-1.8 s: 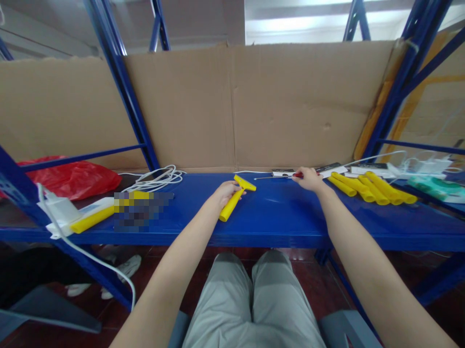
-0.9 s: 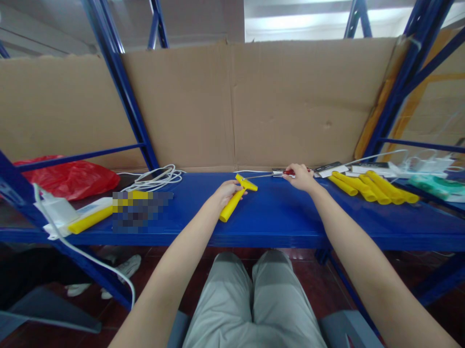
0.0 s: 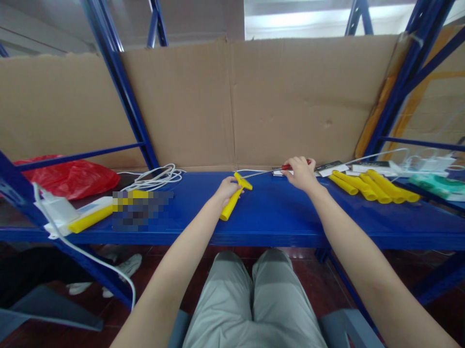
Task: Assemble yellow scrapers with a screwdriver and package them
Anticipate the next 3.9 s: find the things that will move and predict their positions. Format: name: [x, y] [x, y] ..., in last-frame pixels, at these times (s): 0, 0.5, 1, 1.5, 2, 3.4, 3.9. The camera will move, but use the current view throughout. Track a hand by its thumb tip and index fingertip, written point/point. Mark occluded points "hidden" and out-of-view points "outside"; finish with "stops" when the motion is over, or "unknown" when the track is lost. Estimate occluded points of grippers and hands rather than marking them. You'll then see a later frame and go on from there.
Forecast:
red-handled screwdriver: [280, 169] [277, 174] [275, 179] [275, 179] [273, 181] stops
right hand: [282, 169]/[283, 168] [278, 172]/[281, 176] [276, 183]/[279, 180] [277, 183]/[278, 178] [276, 182]/[280, 185] [275, 189]/[278, 184] [274, 185]/[277, 188]

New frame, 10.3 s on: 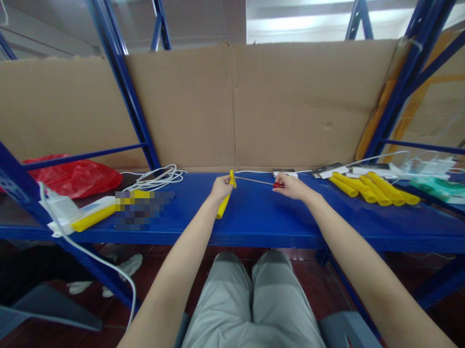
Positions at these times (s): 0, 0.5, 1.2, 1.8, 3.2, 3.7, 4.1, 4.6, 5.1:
yellow T-shaped scraper handle: [227, 197] [227, 197] [227, 197] [227, 197] [227, 196] [228, 198] [229, 199] [232, 197] [238, 196]
red-handled screwdriver: [272, 184] [272, 184] [272, 185] [272, 187] [275, 190] [277, 191] [284, 191] [305, 189] [305, 188]
left hand: [232, 187]/[233, 176] [232, 187]/[233, 177] [232, 187]/[233, 176] [232, 187]/[233, 177] [229, 189]/[227, 178] [229, 191]/[229, 183] [231, 190]/[232, 184] [238, 189]/[238, 186] [248, 189]/[247, 184]
right hand: [273, 190]/[275, 185] [273, 189]/[274, 187] [274, 189]/[276, 188] [273, 190]/[274, 191] [276, 193]/[278, 194] [279, 194]/[280, 193] [288, 195]/[288, 194] [312, 189]/[309, 187] [309, 189]/[305, 187]

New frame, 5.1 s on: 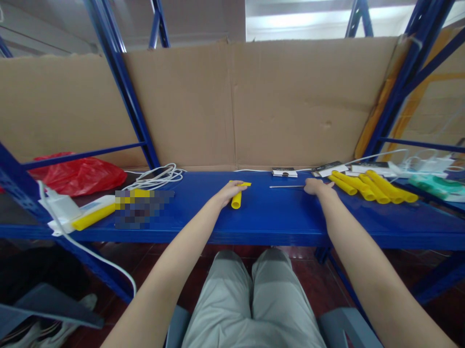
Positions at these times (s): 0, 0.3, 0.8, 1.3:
left hand: [248, 188]/[247, 182] [246, 189]/[245, 183] [236, 185]/[239, 180] [237, 185]/[241, 180]
right hand: [309, 187]/[304, 186] [305, 182]/[304, 180] [290, 174]/[298, 171] [288, 174]/[294, 171]

